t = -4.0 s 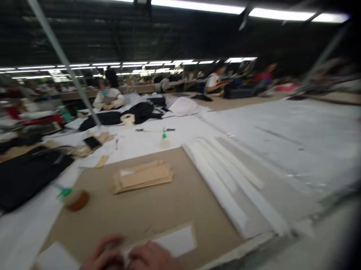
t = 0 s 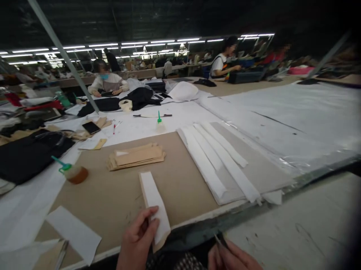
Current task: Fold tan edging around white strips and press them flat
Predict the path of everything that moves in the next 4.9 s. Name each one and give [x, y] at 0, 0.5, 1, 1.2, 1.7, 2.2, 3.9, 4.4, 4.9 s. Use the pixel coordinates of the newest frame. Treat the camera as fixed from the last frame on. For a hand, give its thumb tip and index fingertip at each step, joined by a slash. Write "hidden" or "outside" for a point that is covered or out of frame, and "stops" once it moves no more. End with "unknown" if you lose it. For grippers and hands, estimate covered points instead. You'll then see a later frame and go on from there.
white strip with tan edging: [155, 208] [152, 203] [154, 204] [155, 204] [154, 204] [153, 204] [146, 211] stops
left hand: [157, 220]/[155, 211] [158, 224]/[156, 207] [159, 226]/[158, 209] [161, 227]/[160, 210] [161, 227]/[160, 210] [159, 226]/[158, 210] [136, 225]/[140, 198] [122, 220]/[140, 199] [104, 228]/[106, 205]

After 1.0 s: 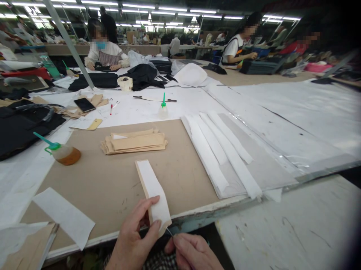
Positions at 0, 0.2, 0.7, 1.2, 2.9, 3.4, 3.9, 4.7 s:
white strip with tan edging: [153, 195] [154, 195] [154, 195] [152, 195] [144, 201] stops
left hand: [158, 219]/[158, 200] [161, 220]/[160, 201] [161, 220]/[160, 202] [159, 218]/[157, 200] [132, 215]/[137, 186] [118, 209]/[137, 187] [98, 215]/[100, 191] [101, 214]/[104, 211]

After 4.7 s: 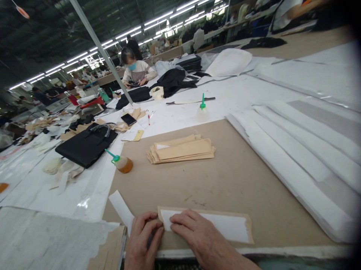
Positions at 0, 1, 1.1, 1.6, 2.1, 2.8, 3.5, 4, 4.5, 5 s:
left hand: [160, 229]/[162, 226] [156, 236]/[164, 223] [155, 236]/[165, 224] [155, 236]/[165, 225] [154, 235]/[164, 226] [154, 232]/[165, 219] [159, 215]/[159, 211] [160, 216]/[161, 208] [160, 216]/[162, 209] [157, 217]/[157, 209]
right hand: [185, 237]/[168, 229] [180, 240]/[168, 233] [180, 240]/[168, 232] [181, 239]/[168, 232] [181, 239]/[169, 233] [180, 240]/[168, 227] [172, 230]/[167, 215] stops

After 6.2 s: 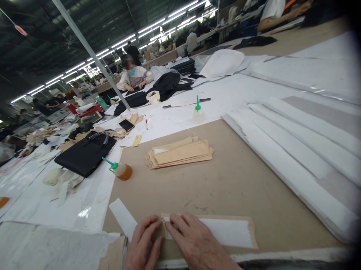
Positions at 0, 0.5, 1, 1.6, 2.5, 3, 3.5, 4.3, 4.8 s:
white strip with tan edging: [209, 230] [209, 230] [213, 232] [208, 227] [215, 251] [214, 244] [214, 242] [214, 240] [216, 239]
right hand: [176, 242]/[166, 225] [176, 243]/[166, 224] [178, 233]/[170, 220] [177, 231]/[167, 219] [177, 239]/[182, 248] [178, 232]/[172, 233] [177, 232]/[174, 234] [178, 247]/[171, 239] [179, 245]/[174, 239]

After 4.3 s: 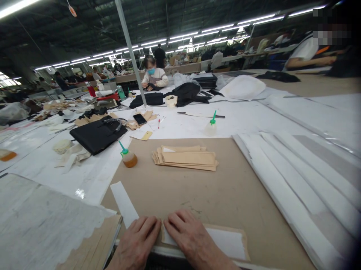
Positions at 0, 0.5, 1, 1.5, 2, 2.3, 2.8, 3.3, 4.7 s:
white strip with tan edging: [204, 239] [206, 239] [199, 240] [197, 240] [196, 240] [214, 246] [220, 250] [219, 249] [223, 247]
left hand: [150, 235]/[162, 221] [163, 231]/[167, 223] [164, 227]/[175, 218] [172, 238]/[181, 224] [173, 238]/[182, 231] [207, 237]/[211, 224] [212, 247]/[219, 233] [191, 242]/[201, 235] [257, 262]/[256, 251]
right hand: [169, 236]/[165, 227] [171, 235]/[168, 229] [200, 233]/[197, 230] [205, 245]/[202, 237] [205, 246]/[204, 237] [222, 241]/[220, 237] [243, 256]/[244, 251] [241, 256]/[243, 247] outside/[270, 248]

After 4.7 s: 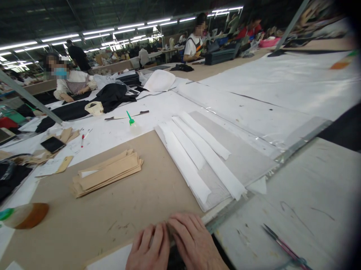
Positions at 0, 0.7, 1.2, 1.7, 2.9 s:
white strip with tan edging: [131, 256] [133, 253] [121, 258] [117, 258] [126, 260]
left hand: [162, 243]/[167, 228] [134, 252]/[145, 237] outside/[126, 254] outside/[93, 266] outside
right hand: [179, 233]/[168, 223] [174, 244]/[165, 231] unknown

